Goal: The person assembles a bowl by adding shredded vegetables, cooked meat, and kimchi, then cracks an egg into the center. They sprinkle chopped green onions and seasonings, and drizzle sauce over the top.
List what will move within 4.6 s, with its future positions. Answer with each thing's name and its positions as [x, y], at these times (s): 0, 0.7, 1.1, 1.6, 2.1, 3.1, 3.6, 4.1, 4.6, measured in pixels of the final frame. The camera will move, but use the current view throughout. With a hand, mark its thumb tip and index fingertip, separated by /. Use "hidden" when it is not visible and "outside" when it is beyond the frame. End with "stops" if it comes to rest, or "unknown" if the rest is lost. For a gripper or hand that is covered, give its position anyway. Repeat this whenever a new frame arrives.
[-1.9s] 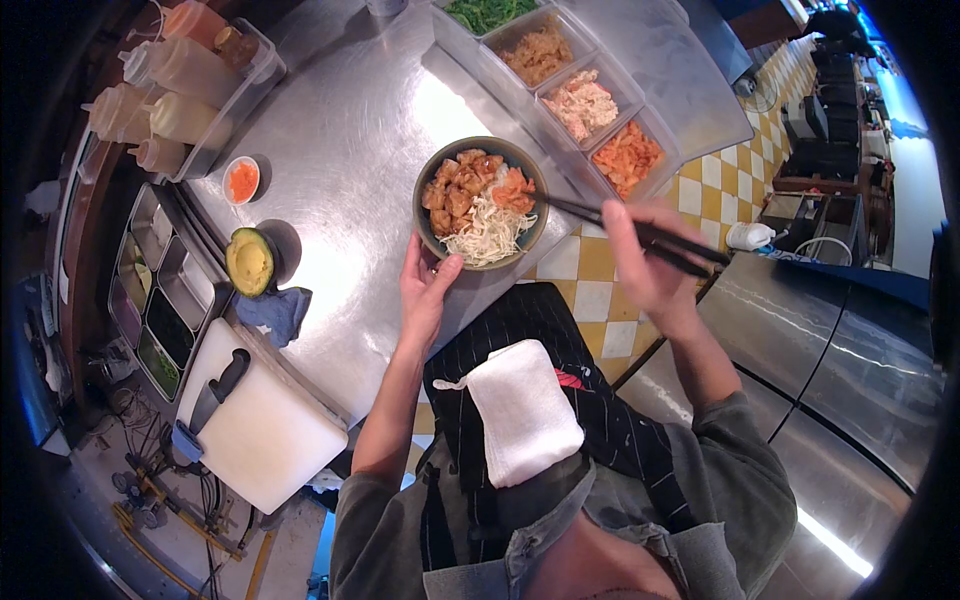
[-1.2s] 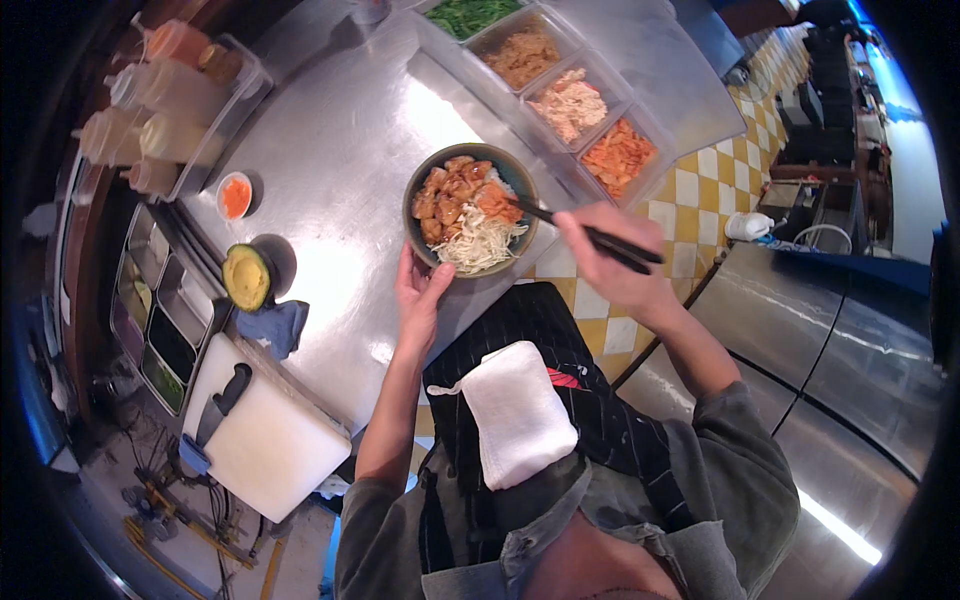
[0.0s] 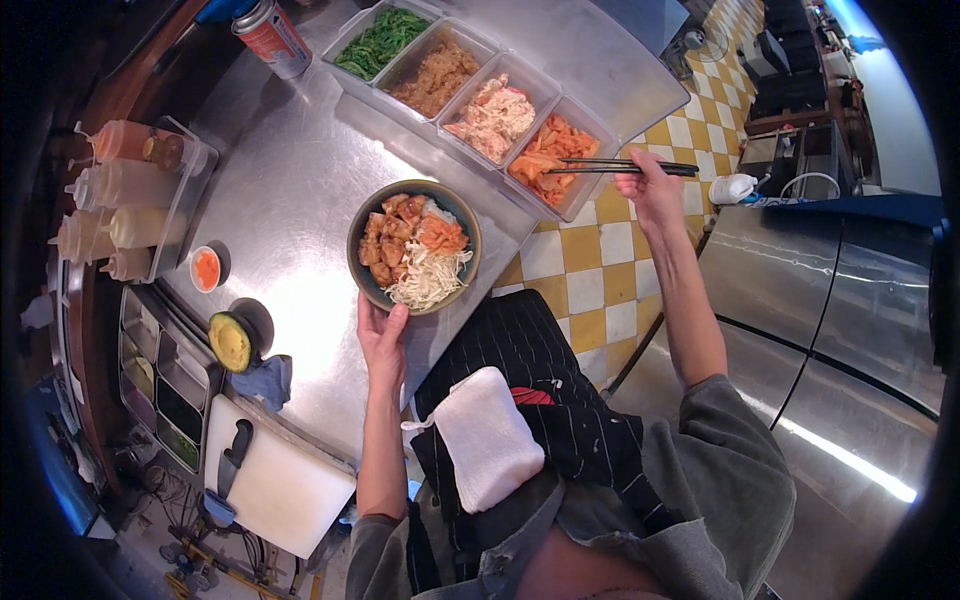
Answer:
pair of black chopsticks: [618, 167] [581, 192] [538, 223] [540, 243] [529, 251] [544, 247] [516, 261] [335, 363] [109, 445]
piece of kimchi: [535, 168] [478, 205] [439, 229] stops
left hand: [404, 305]/[376, 274] [407, 304]/[377, 273] [409, 303]/[379, 270] [410, 303]/[378, 267] [410, 302]/[379, 267] [409, 300]/[375, 267] [396, 355]/[367, 333] [389, 465]/[371, 443] [346, 543]/[340, 535]
right hand: [636, 149]/[631, 157] [601, 166]/[595, 179] [526, 205]/[533, 214] [528, 236]/[539, 236] [511, 240]/[523, 245] [521, 243]/[527, 240] [510, 256]/[513, 252] [344, 349]/[351, 347] [110, 455]/[105, 438]

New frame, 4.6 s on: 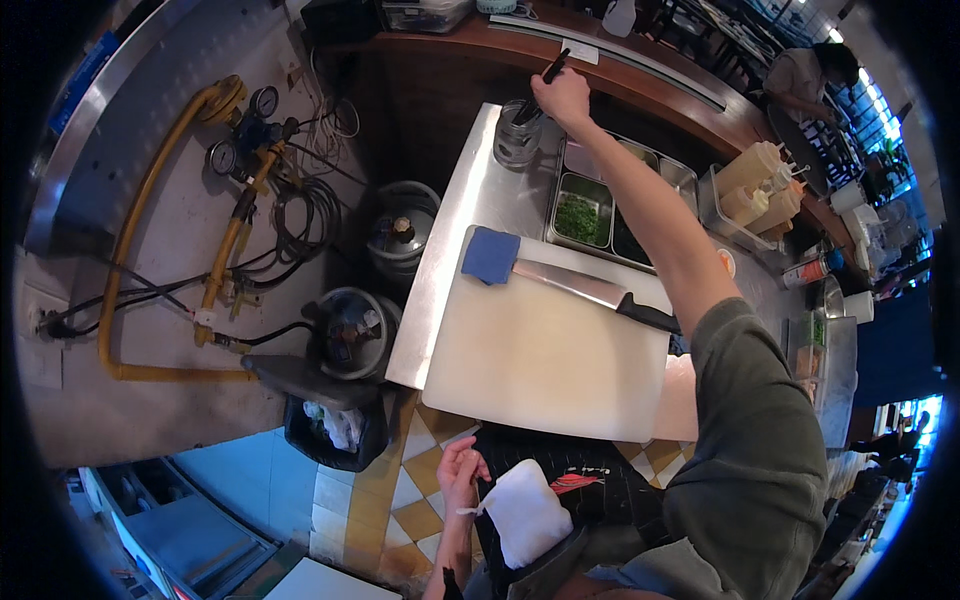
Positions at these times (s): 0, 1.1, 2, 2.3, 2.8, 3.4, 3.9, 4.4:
long clear lidded compartment container: [818, 348] [800, 373] [813, 409] [813, 409] [813, 409] [818, 415] [784, 484] [674, 543]
small steel fridge door: hidden hidden [639, 423] [655, 476] [708, 483] stops
left hand: [475, 452]/[473, 439] [725, 459]/[722, 455] [602, 445]/[577, 435] [593, 545]/[595, 512] [710, 505]/[715, 488] [789, 439]/[771, 418] [766, 492]/[761, 456] [657, 558]/[647, 525]
right hand: [535, 79]/[547, 80] [830, 423]/[836, 413] [757, 491]/[767, 483] [657, 521]/[671, 506] [713, 525]/[720, 515] [801, 445]/[792, 430] [772, 498]/[761, 481] [674, 551]/[665, 531]

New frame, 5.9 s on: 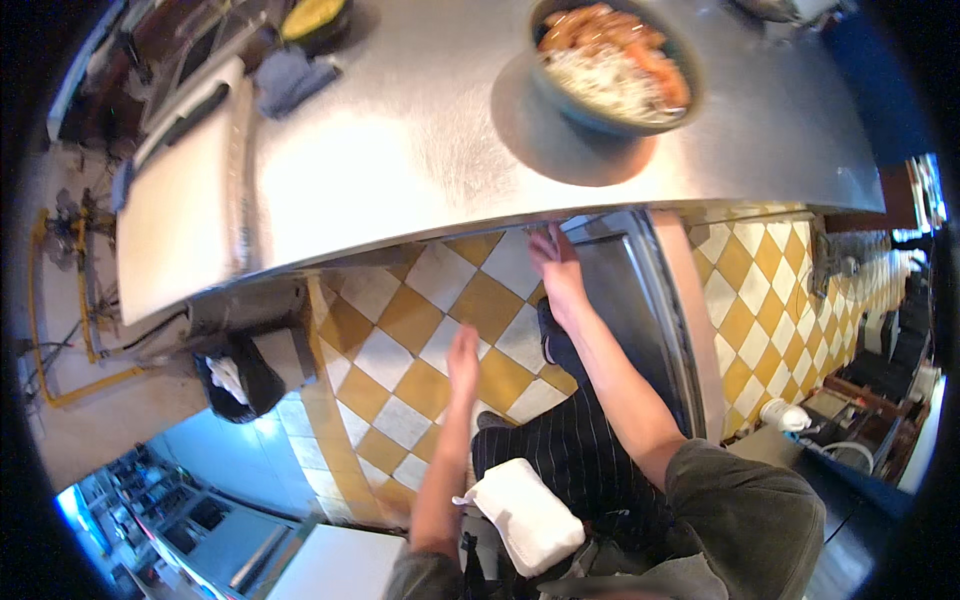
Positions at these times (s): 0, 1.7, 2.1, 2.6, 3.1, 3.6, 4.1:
brown egg: hidden hidden hidden hidden hidden [806, 587] [825, 516]
clear lidded box with blue clips: hidden outside [785, 590] [811, 585] stops
left hand: [476, 327]/[474, 324] [932, 369]/[927, 359] unknown
right hand: [535, 249]/[545, 225] [808, 572]/[807, 574] outside outside [799, 588]/[795, 589] [806, 589]/[801, 591] [827, 524]/[828, 508]

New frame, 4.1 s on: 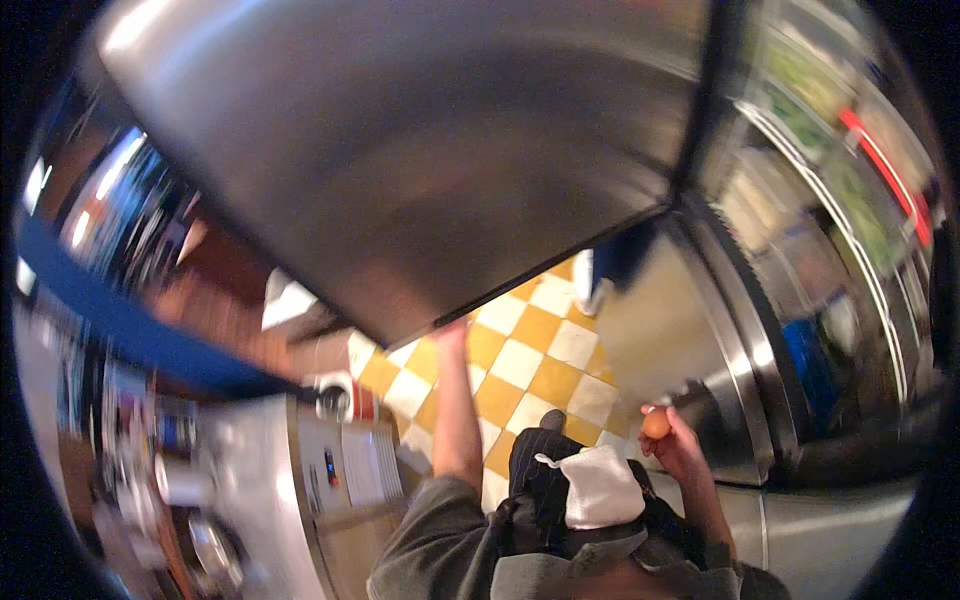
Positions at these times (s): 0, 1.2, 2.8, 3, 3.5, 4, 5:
brown egg: [655, 424] outside hidden hidden hidden hidden hidden
left hand: [420, 299]/[434, 279] outside unknown
right hand: [674, 408]/[647, 412] outside unknown

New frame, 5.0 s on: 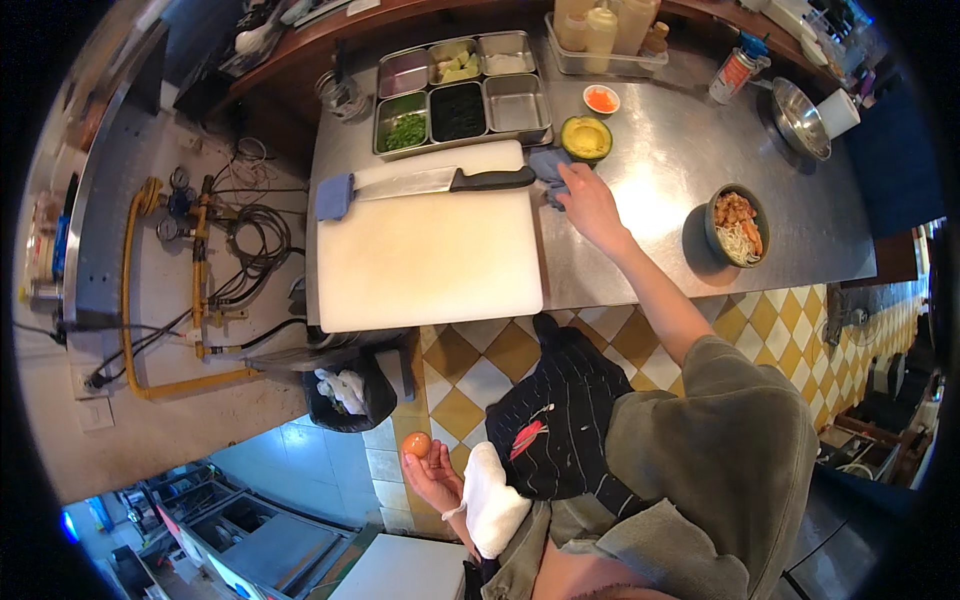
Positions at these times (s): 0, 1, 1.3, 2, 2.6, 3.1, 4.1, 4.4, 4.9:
brown egg: [417, 446] [639, 313] [655, 307] [649, 303] [718, 257] [750, 222] [757, 214] [757, 220] [759, 224]
left hand: [405, 457]/[408, 446] [599, 305]/[596, 296] [545, 318]/[549, 313] [552, 317]/[553, 312] [673, 261]/[671, 241] [752, 228]/[744, 208] [761, 220]/[753, 204] [759, 225]/[754, 211] [757, 226]/[758, 214]
right hand: [554, 190]/[553, 179] [623, 315]/[648, 303] [639, 307]/[667, 306] [634, 303]/[664, 305] [718, 261]/[722, 251] [759, 223]/[745, 217] [760, 222]/[755, 209] [758, 227]/[755, 216] [759, 233]/[760, 219]

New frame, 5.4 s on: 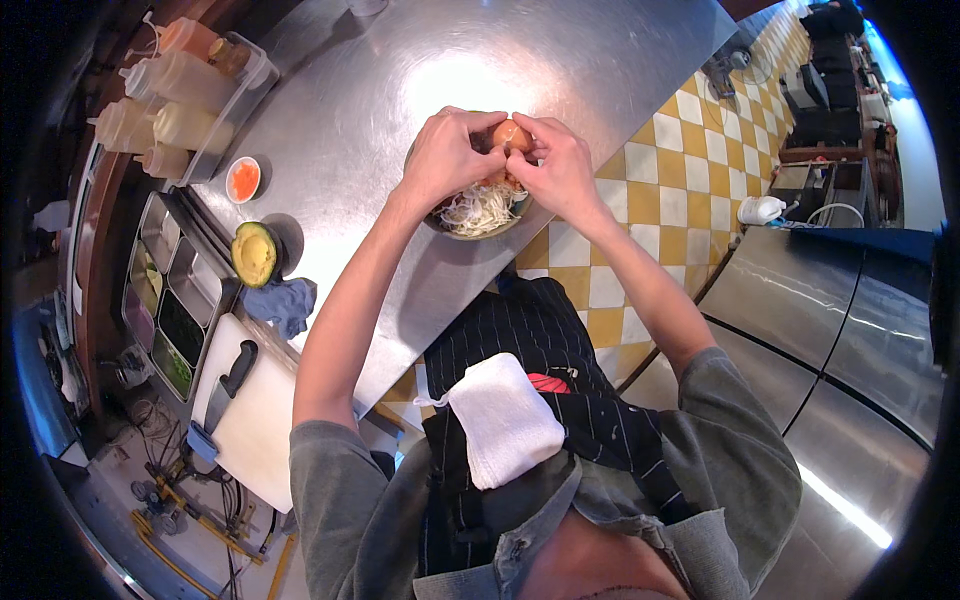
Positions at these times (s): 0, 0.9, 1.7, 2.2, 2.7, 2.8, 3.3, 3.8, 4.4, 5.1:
brown egg: [510, 138] [516, 139] [511, 140] [506, 143] [481, 126] [475, 127] [444, 151] [434, 164] [423, 176] [400, 342]
left hand: [500, 152]/[500, 118] [500, 152]/[516, 119] [488, 143]/[511, 116] [482, 141]/[509, 120] [461, 141]/[468, 106] [458, 146]/[460, 109] [435, 180]/[414, 146] [427, 195]/[405, 164] [436, 195]/[402, 166] [423, 360]/[379, 338]
right hand: [514, 153]/[516, 119] [522, 157]/[526, 121] [525, 167]/[525, 124] [531, 170]/[525, 124] [528, 158]/[513, 135] [527, 154]/[513, 130] [527, 144]/[503, 129] [536, 142]/[510, 129] [533, 135]/[504, 115] [423, 353]/[394, 325]

